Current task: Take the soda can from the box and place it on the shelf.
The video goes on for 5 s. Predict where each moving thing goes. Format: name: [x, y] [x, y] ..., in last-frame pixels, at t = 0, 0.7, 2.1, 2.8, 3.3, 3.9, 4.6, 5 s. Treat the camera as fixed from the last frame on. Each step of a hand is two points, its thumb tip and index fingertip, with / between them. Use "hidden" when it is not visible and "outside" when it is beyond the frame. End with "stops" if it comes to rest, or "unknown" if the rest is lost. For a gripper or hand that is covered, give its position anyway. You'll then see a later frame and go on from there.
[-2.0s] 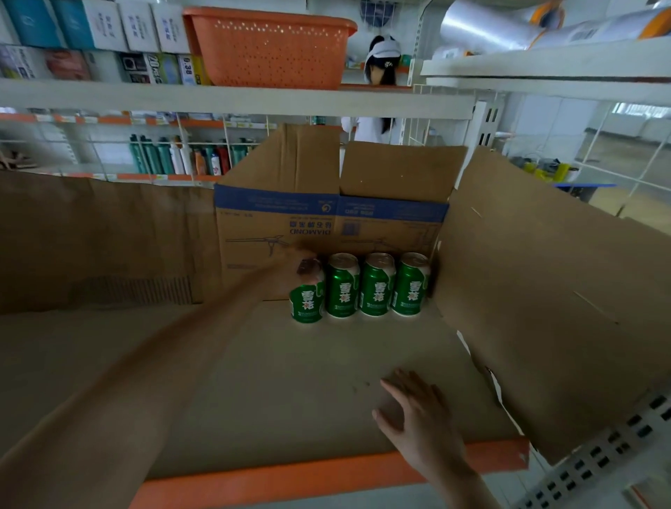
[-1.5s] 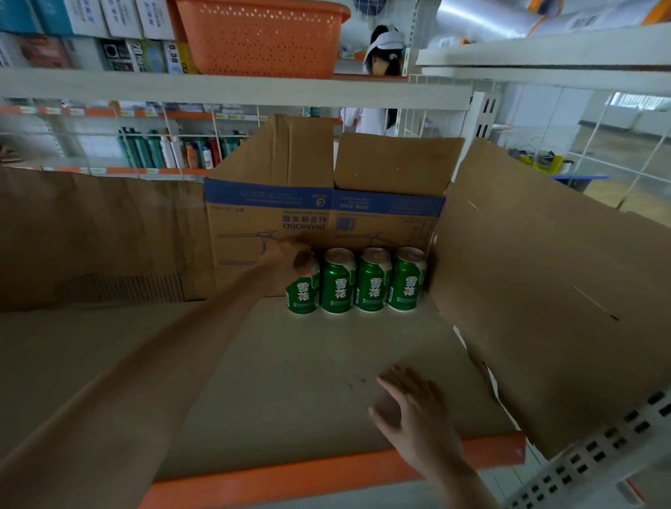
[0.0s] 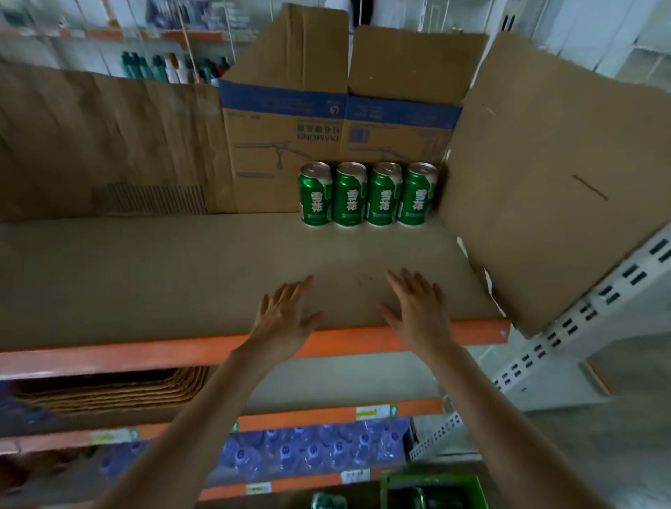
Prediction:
left hand: [321, 307]/[309, 271] [363, 445]/[383, 396] outside outside outside outside outside outside
right hand: [379, 299]/[387, 265] [412, 484]/[446, 433] outside outside outside outside outside outside

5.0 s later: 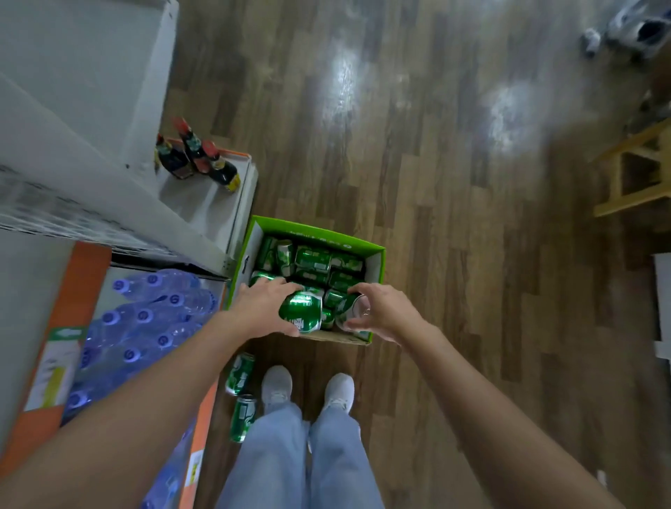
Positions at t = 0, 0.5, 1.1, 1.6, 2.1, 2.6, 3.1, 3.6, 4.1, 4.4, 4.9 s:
green soda can: [292, 310] [204, 330] outside hidden hidden hidden hidden hidden hidden hidden hidden
green soda can: [351, 313] [303, 325] outside hidden hidden hidden hidden hidden hidden hidden hidden
left hand: [302, 328]/[302, 280] [229, 357]/[222, 270] outside unknown
right hand: [342, 320]/[347, 284] [291, 348]/[298, 274] outside unknown

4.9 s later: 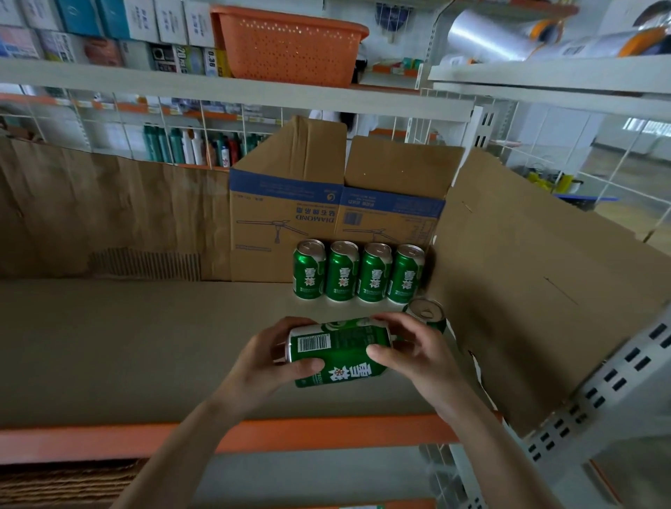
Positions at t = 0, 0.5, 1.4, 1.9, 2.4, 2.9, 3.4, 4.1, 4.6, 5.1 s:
green soda can: [339, 352] [353, 334] [351, 342] [352, 340] [347, 342] [336, 340] [304, 310] [267, 277] [275, 272] [275, 268]
left hand: [331, 364]/[320, 330] [350, 362]/[332, 327] [360, 377]/[342, 320] [360, 375]/[343, 317] [359, 289]/[362, 284] [349, 294]/[359, 284] [319, 276]/[325, 273] [278, 258]/[282, 244] [276, 257]/[284, 242] [282, 251]/[289, 237]
right hand: [366, 357]/[367, 320] [362, 342]/[364, 313] [369, 352]/[360, 318] [354, 359]/[348, 335] [348, 370]/[356, 329] [336, 370]/[346, 329] [322, 366]/[343, 325] [340, 383]/[347, 339] [328, 382]/[343, 346] [332, 381]/[342, 342]

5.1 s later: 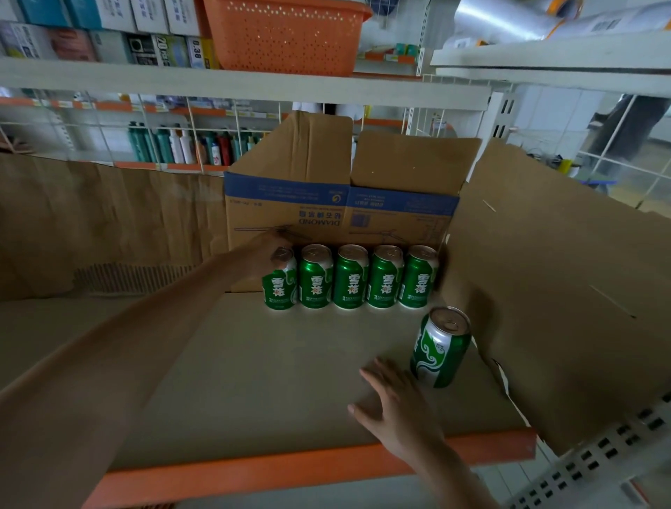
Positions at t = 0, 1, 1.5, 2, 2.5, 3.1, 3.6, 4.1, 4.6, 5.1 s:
green soda can: [439, 347] [439, 347] [439, 347] [439, 347] [437, 347] [402, 365] [389, 367] [395, 377] [398, 373] [389, 360]
left hand: [285, 259]/[292, 243] [288, 268]/[295, 247] [335, 368]/[320, 329] [315, 403]/[303, 353] [311, 405]/[302, 356] [378, 426]/[358, 348] [402, 419]/[377, 368] [405, 432]/[394, 377] [405, 439]/[391, 385] [405, 419]/[391, 372]
right hand: [352, 406]/[356, 356] [354, 405]/[357, 359] [357, 407]/[356, 362] [399, 350]/[403, 321] [418, 341]/[446, 296] [390, 356]/[409, 301] [389, 366]/[400, 299] [404, 371]/[394, 320] [422, 368]/[402, 317] [394, 362]/[398, 306]

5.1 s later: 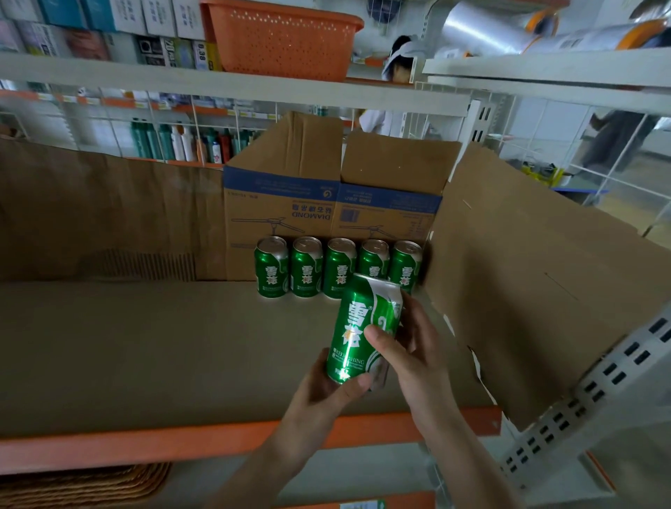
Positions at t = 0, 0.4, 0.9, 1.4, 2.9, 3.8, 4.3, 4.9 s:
green soda can: [364, 332] [365, 329] [346, 321] [348, 320] [244, 295] [237, 269] stops
left hand: [374, 380]/[368, 346] [370, 372]/[360, 340] [356, 368]/[345, 339] [352, 358]/[338, 318] [260, 273]/[264, 258] [239, 257]/[244, 237] [234, 259]/[240, 245] [232, 284]/[242, 241]
right hand: [366, 330]/[375, 287] [376, 327]/[376, 286] [360, 338]/[369, 297] [355, 365]/[363, 316] [363, 376]/[372, 337] [355, 384]/[370, 383] [355, 384]/[371, 377] [355, 383]/[370, 377]

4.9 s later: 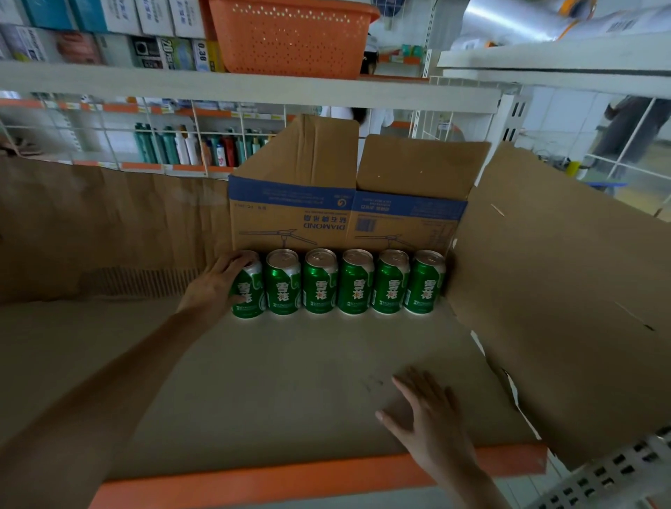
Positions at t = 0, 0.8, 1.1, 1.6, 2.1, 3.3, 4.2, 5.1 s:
left hand: [241, 301]/[250, 255] [260, 331]/[251, 284] [306, 411]/[290, 360] [313, 447]/[302, 414] outside/[304, 505] outside outside outside
right hand: [379, 414]/[394, 404] [383, 412]/[390, 368] [377, 409]/[385, 373] [365, 466]/[370, 408] outside/[384, 502] outside outside outside

